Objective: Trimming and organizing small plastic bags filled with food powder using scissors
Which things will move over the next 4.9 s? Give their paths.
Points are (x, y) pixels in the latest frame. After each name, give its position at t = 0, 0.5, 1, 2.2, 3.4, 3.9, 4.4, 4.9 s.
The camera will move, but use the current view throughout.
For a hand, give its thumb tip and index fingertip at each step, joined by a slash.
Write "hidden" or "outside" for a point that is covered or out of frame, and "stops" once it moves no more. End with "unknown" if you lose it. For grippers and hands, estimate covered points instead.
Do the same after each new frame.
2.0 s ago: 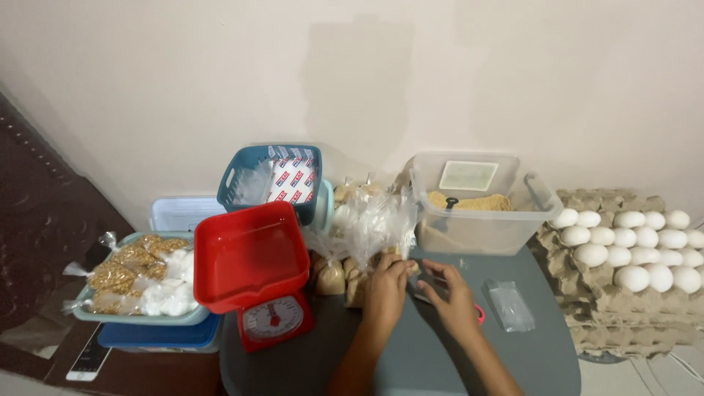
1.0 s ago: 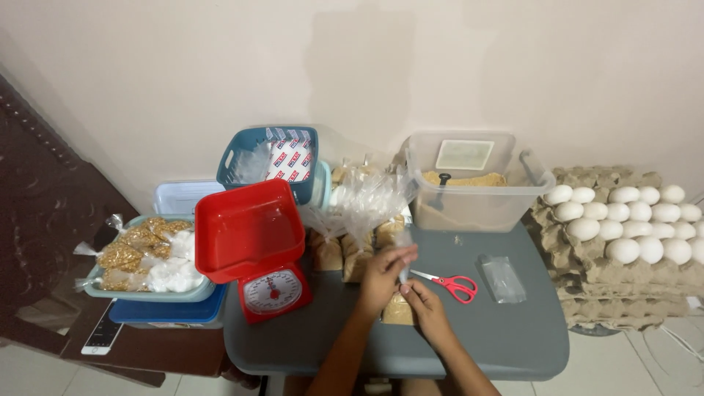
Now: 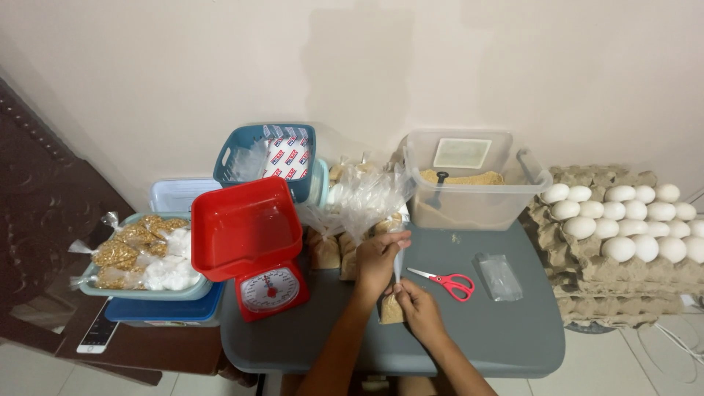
red-handled scissors: (449, 283) (449, 283) (449, 283) (449, 283) (445, 272) (452, 284) (440, 273) (438, 269)
left hand: (399, 243)/(410, 235) (402, 240)/(414, 232) (398, 229)/(410, 221) (395, 283)/(399, 275) (399, 282)/(403, 269) (404, 280)/(404, 267) (408, 286)/(414, 256) (406, 288)/(414, 256)
right hand: (397, 286)/(387, 295) (402, 282)/(392, 293) (402, 280)/(392, 291) (408, 277)/(391, 276) (457, 285)/(466, 279) (459, 301)/(461, 294) (444, 285)/(442, 277) (439, 278)/(439, 274)

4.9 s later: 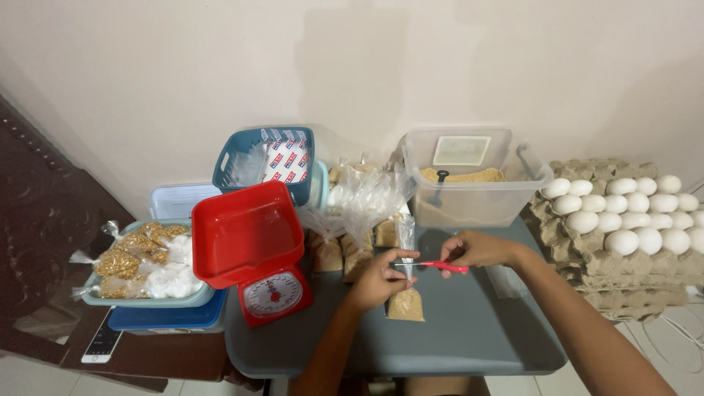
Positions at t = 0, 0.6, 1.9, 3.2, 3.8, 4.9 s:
small knotted bag of brown powder: (406, 305) (405, 304) (404, 304) (405, 302) (404, 303) (404, 285)
red-handled scissors: (440, 265) (440, 265) (438, 283) stops
clear plastic offcut: hidden hidden hidden (468, 233) (504, 264) (504, 264)
left hand: (409, 286)/(416, 253) (410, 285)/(417, 254) (414, 275)/(414, 246) (406, 287)/(400, 262) (399, 292)/(407, 270) (400, 277)/(398, 263)
right hand: (441, 274)/(441, 271) (440, 275)/(442, 273) (448, 292)/(448, 283) (481, 233)/(480, 219) (465, 264)/(463, 252) (402, 290)/(394, 279)

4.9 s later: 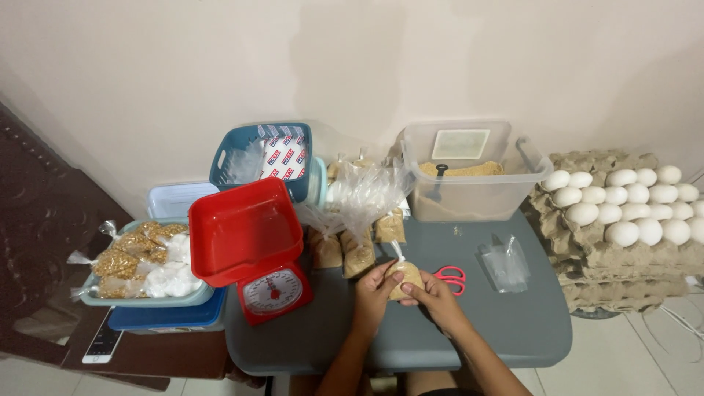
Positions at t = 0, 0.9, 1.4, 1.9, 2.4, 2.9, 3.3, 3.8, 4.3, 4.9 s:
small knotted bag of brown powder: (405, 280) (404, 285) (403, 285) (398, 287) (402, 286) (401, 287) (398, 293) (397, 291) (400, 286) (399, 285)
right hand: (403, 285)/(395, 275) (397, 292)/(394, 287) (392, 296)/(394, 287) (399, 286)/(394, 292) (388, 301)/(393, 291) (390, 300)/(396, 294) (400, 283)/(412, 297) (403, 280)/(405, 296) (388, 304)/(390, 288) (388, 302)/(387, 286)

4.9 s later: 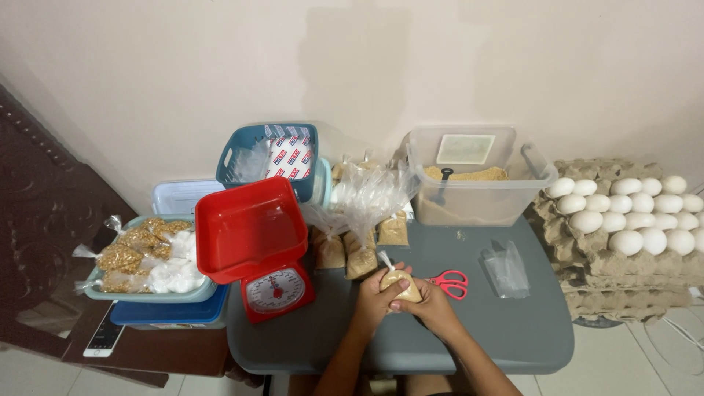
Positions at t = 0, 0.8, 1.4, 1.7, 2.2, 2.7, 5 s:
small knotted bag of brown powder: (401, 287) (408, 283) (404, 286) (404, 283) (401, 270) (404, 247) hidden
left hand: (406, 281)/(404, 266) (399, 273)/(404, 281) (397, 273)/(405, 274) (394, 271)/(400, 264) (401, 269)/(400, 252) (388, 271)/(396, 262) unknown
right hand: (390, 304)/(389, 288) (395, 297)/(395, 275) (412, 276)/(405, 283) (401, 276)/(402, 273) (399, 256)/(403, 263) (404, 232)/(405, 238) (376, 163)/(364, 154)

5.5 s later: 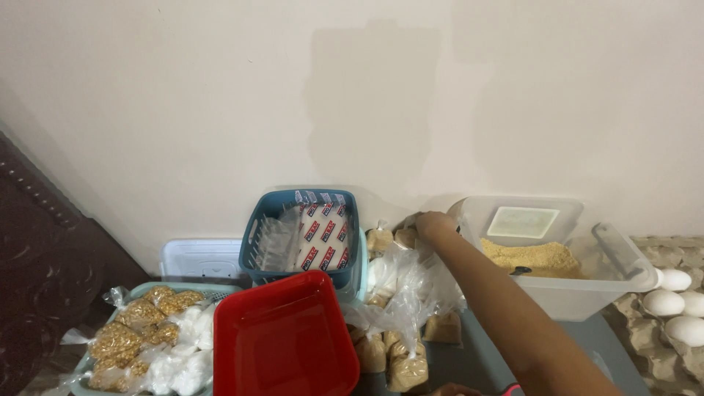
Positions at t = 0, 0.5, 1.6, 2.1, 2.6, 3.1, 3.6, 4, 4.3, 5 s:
red-handled scissors: (512, 389) (512, 389) (512, 389) (512, 389) outside outside outside stops
small knotted bag of brown powder: (407, 367) (407, 367) (407, 367) (407, 367) (405, 373) outside outside stops
right hand: (419, 237)/(420, 222) (431, 206)/(423, 199) outside/(505, 367) (549, 379)/(542, 362) outside/(499, 393) (503, 395)/(506, 378) (454, 378)/(451, 384) (456, 367)/(458, 385) (453, 362)/(448, 373) (450, 360)/(456, 377)

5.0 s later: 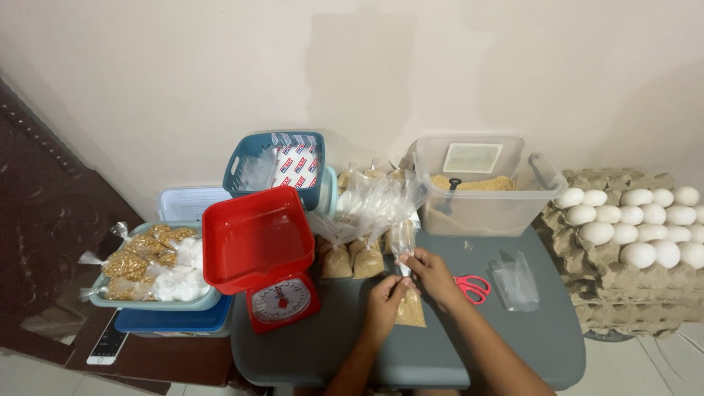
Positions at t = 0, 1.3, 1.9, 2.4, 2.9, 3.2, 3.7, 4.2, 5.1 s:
small knotted bag of brown powder: (410, 308) (413, 295) (410, 295) (410, 294) (408, 295) (408, 294) (402, 304) (407, 317) (407, 317)
left hand: (407, 281)/(413, 289) (412, 288)/(416, 281) (408, 278)/(410, 287) (407, 278)/(409, 285) (412, 279)/(412, 283) (408, 283)/(394, 267) (398, 281)/(395, 267) (411, 291)/(412, 280) (412, 292)/(414, 282)
right hand: (401, 256)/(405, 268) (416, 294)/(417, 275) (414, 297)/(414, 277) (406, 306)/(411, 275) (403, 307)/(408, 274) (403, 308)/(409, 275) (399, 309)/(402, 283) (404, 243)/(401, 245) (405, 244)/(416, 239)

